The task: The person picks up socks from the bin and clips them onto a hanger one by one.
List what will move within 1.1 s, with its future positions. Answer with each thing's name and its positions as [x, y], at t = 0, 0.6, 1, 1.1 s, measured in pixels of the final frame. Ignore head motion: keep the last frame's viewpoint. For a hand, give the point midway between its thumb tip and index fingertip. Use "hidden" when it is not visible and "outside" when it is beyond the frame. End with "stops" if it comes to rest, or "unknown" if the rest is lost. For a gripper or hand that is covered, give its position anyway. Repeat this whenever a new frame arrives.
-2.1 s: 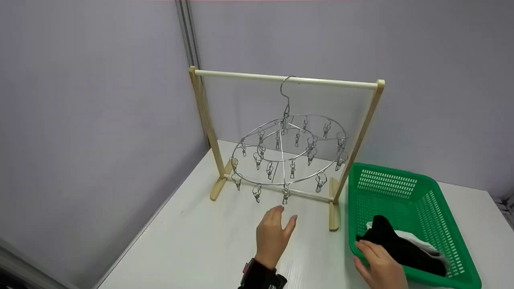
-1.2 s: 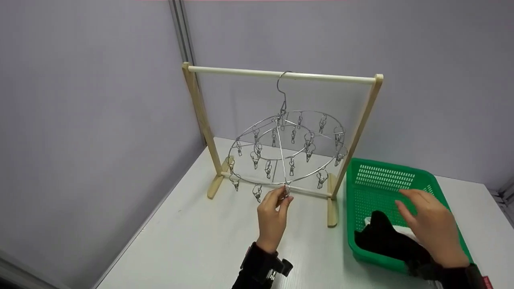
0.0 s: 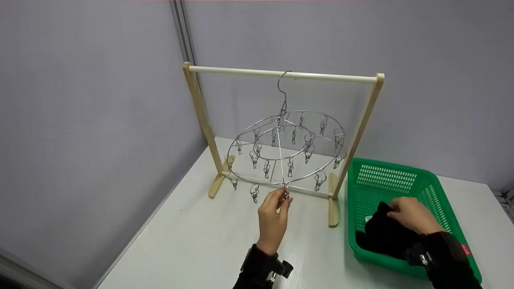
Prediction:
black sock: [391, 230] [405, 216] [387, 211] [385, 209]
right hand: [390, 215] [405, 200] [398, 194] [394, 193]

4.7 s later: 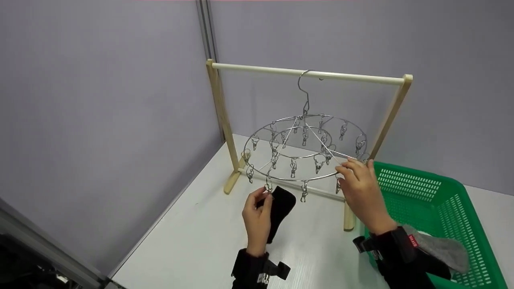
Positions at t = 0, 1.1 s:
black sock: [279, 209] [259, 198]
left hand: [266, 194] [289, 194]
right hand: [338, 174] [325, 181]

